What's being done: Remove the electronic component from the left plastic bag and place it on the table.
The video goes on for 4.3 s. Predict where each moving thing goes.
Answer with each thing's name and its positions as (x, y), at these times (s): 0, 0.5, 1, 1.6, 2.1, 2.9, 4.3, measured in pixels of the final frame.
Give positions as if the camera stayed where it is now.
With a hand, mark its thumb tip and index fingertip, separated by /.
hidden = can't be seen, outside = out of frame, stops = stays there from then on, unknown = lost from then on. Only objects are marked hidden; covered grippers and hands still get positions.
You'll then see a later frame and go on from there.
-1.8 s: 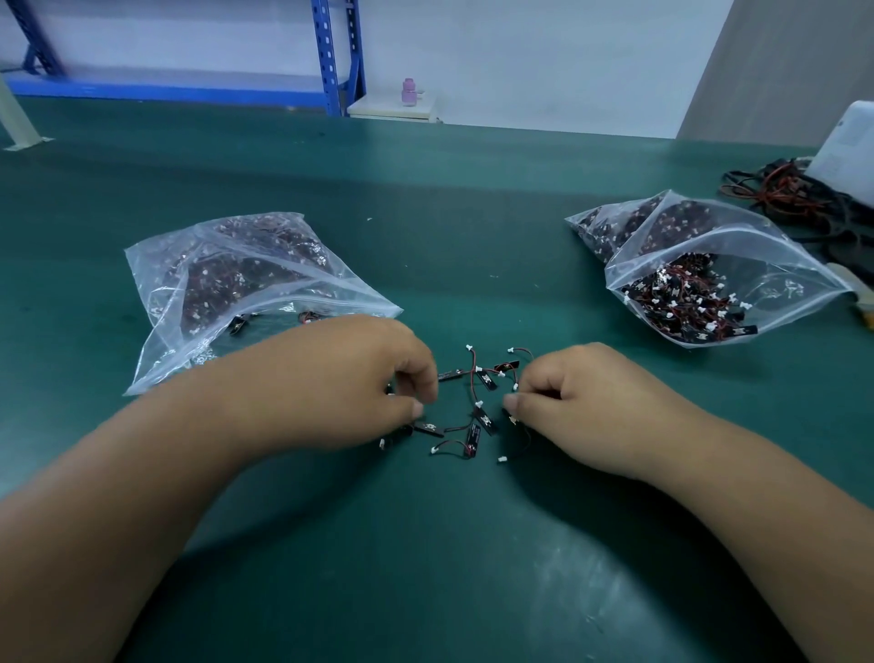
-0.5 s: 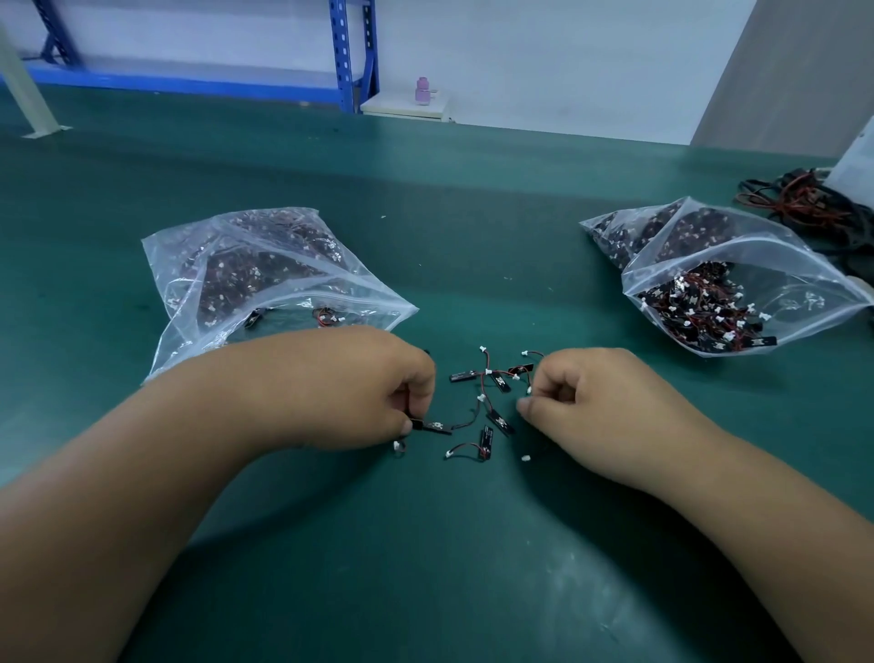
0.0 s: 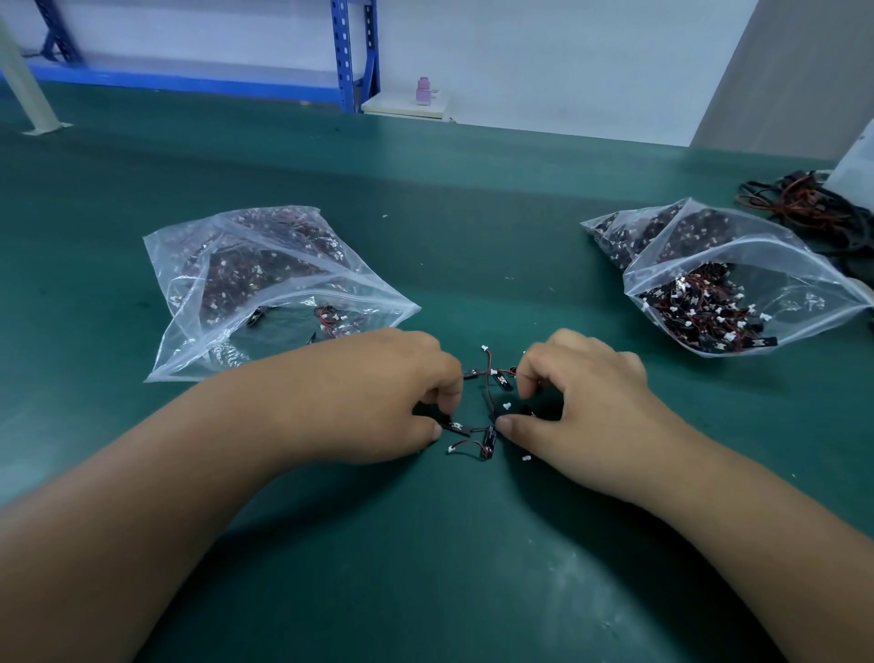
small black module with wire lead: (497, 420) (503, 420) (504, 422) (511, 435) stops
left hand: (445, 429)/(453, 416) (459, 433)/(438, 430) (466, 425)/(434, 428) (423, 428)/(405, 409) (384, 332)/(372, 326) (432, 366)/(413, 369) (442, 383)/(444, 376)
right hand: (493, 417)/(528, 397) (508, 416)/(527, 422) (509, 420)/(533, 438) (523, 419)/(542, 415) (548, 353)/(560, 367) (537, 381)/(519, 365) (563, 366)/(523, 360)

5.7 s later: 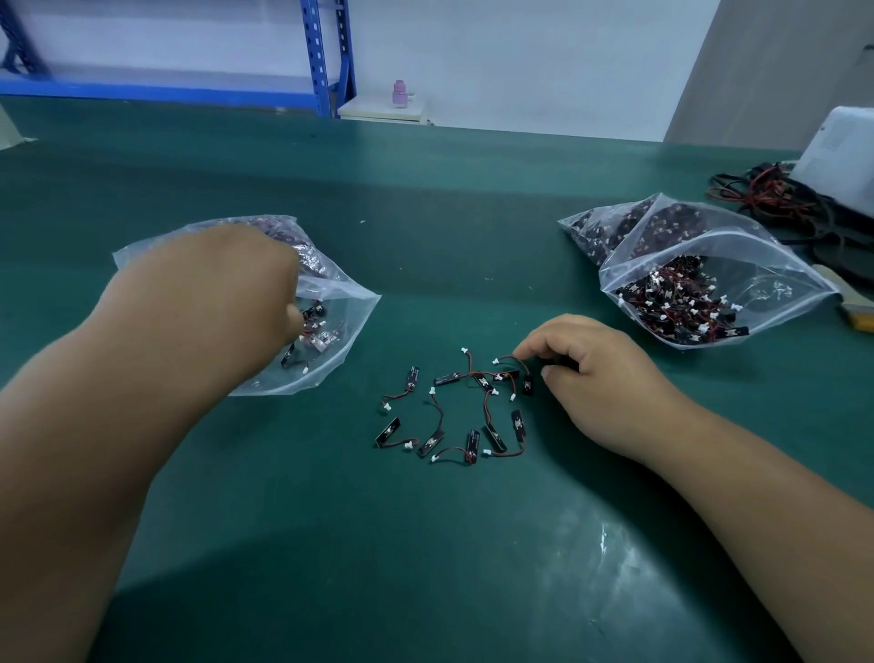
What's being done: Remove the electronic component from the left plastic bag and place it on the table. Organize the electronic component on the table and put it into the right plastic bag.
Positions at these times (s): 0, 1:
small bunch of black wired components: (460, 410) (432, 417)
left hand: (277, 307)/(261, 315) (428, 379)/(422, 384)
right hand: (555, 370)/(513, 364) (376, 469)/(410, 321)

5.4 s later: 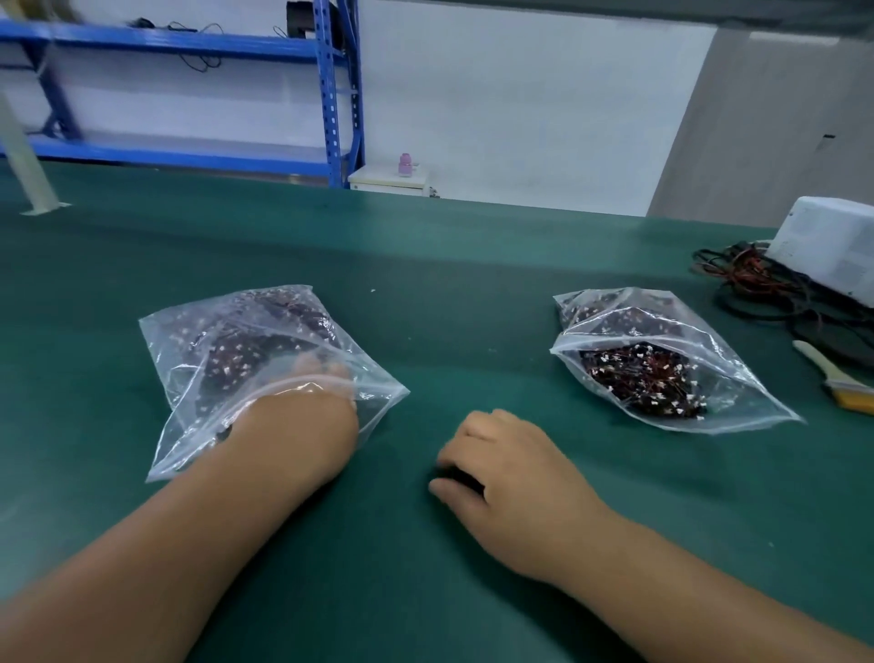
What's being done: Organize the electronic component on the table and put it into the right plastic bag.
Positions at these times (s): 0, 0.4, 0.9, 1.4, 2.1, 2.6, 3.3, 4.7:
tangled handful of wired components: hidden hidden (453, 490) (457, 489) (403, 480) (450, 479) (438, 478) hidden
left hand: (337, 407)/(337, 407) (355, 412)/(363, 423) (477, 421)/(485, 418) (487, 559)/(476, 416) (390, 456)/(392, 446) (471, 484)/(467, 461) (467, 473)/(447, 467) (493, 505)/(473, 462)
right hand: (431, 475)/(442, 469) (568, 349)/(579, 319) (496, 442)/(462, 427) (451, 485)/(471, 469) (512, 396)/(527, 390) (466, 477)/(462, 455) (532, 389)/(531, 380) (512, 421)/(532, 429)

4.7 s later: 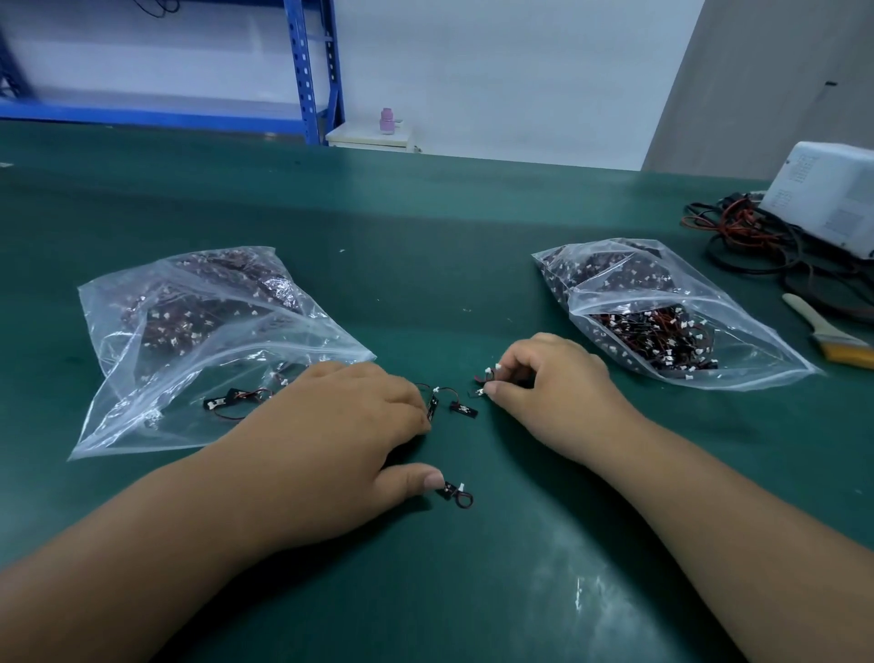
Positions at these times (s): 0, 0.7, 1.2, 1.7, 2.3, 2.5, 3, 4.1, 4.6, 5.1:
tangled handful of wired components: hidden hidden hidden hidden hidden hidden hidden (391, 467) (391, 467) (419, 467)
black module with looped wire: (453, 492) (453, 492) (451, 487) (446, 417) (445, 417) (439, 418) hidden hidden hidden hidden
left hand: (450, 470)/(437, 426) (451, 497)/(452, 472) (434, 467)/(427, 483) (421, 406)/(425, 413) (418, 401)/(417, 406) (424, 410)/(425, 415) (399, 416)/(389, 408) (413, 422)/(411, 416) (428, 436)/(426, 417) (428, 445)/(436, 423)
right hand: (482, 383)/(503, 390) (500, 381)/(477, 347) (494, 390)/(477, 375) (513, 354)/(508, 353) (516, 342)/(506, 348) (444, 417)/(457, 419) (533, 330)/(536, 365) (458, 425)/(433, 405) (436, 422)/(454, 434) (424, 460)/(451, 454)

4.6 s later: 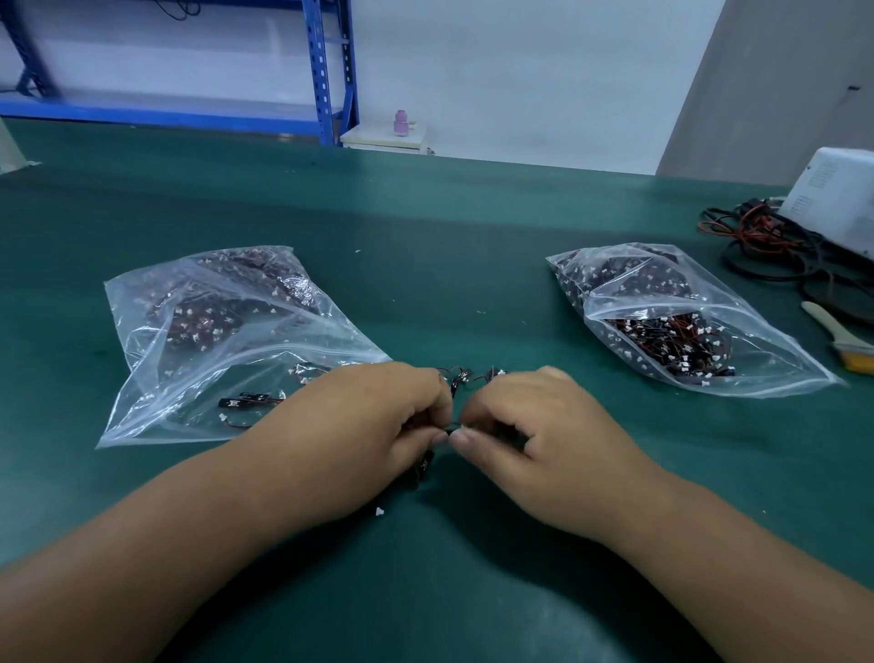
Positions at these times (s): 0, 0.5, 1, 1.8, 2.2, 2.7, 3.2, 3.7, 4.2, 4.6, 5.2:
tangled handful of wired components: (421, 465) (441, 465) (457, 466) (462, 455) (354, 490) (354, 490) (354, 490) (349, 477) (335, 497) stops
left hand: (444, 435)/(443, 416) (444, 444)/(453, 422) (444, 465)/(429, 456) (444, 435)/(463, 425) (419, 407)/(430, 394) (442, 426)/(453, 408) (396, 503)/(403, 411) (394, 463)/(387, 443) (440, 415)/(438, 405) (431, 413)/(449, 403) (445, 405)/(462, 378)
right hand: (453, 422)/(470, 435) (441, 459)/(467, 454) (417, 493)/(444, 456) (426, 459)/(475, 459) (496, 396)/(522, 421) (507, 364)/(537, 415) (496, 382)/(516, 407) (494, 416)/(467, 414) (443, 417)/(454, 419) (492, 390)/(507, 416) (538, 363)/(522, 373)

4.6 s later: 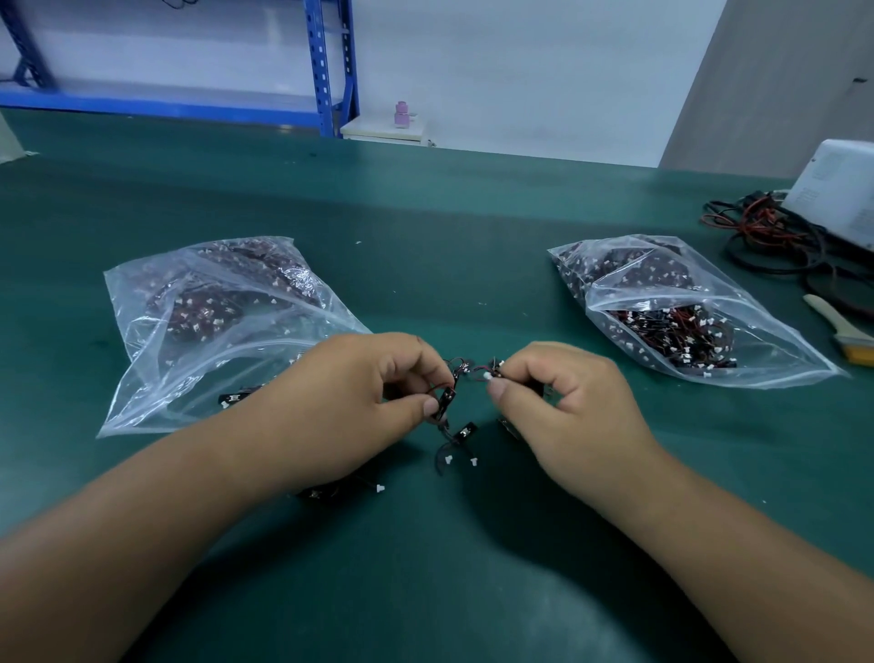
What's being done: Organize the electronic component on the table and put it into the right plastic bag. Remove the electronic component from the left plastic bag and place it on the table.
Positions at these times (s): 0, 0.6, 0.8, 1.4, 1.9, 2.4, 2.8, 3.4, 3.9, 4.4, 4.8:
loose cluster of black wired components: (462, 417) (462, 417) (462, 417) (462, 417) (462, 417) (462, 417) (462, 417) (462, 417) (440, 401) (434, 380) (563, 369)
left hand: (433, 403)/(451, 392) (446, 395)/(464, 367) (458, 399)/(461, 379) (411, 362)/(430, 332) (409, 372)/(430, 343) (436, 410)/(449, 370) (436, 415)/(444, 384) (430, 406)/(437, 384) (391, 387)/(397, 384) (388, 389)/(395, 389) (384, 390)/(394, 390)
right hand: (494, 379)/(509, 406) (540, 353)/(524, 363) (552, 347)/(533, 355) (576, 318)/(551, 325) (516, 488)/(502, 326) (544, 330)/(527, 318) (560, 322)/(528, 315) (570, 316)/(519, 310) (420, 465)/(456, 308) (422, 382)/(439, 374) (468, 383)/(507, 399)

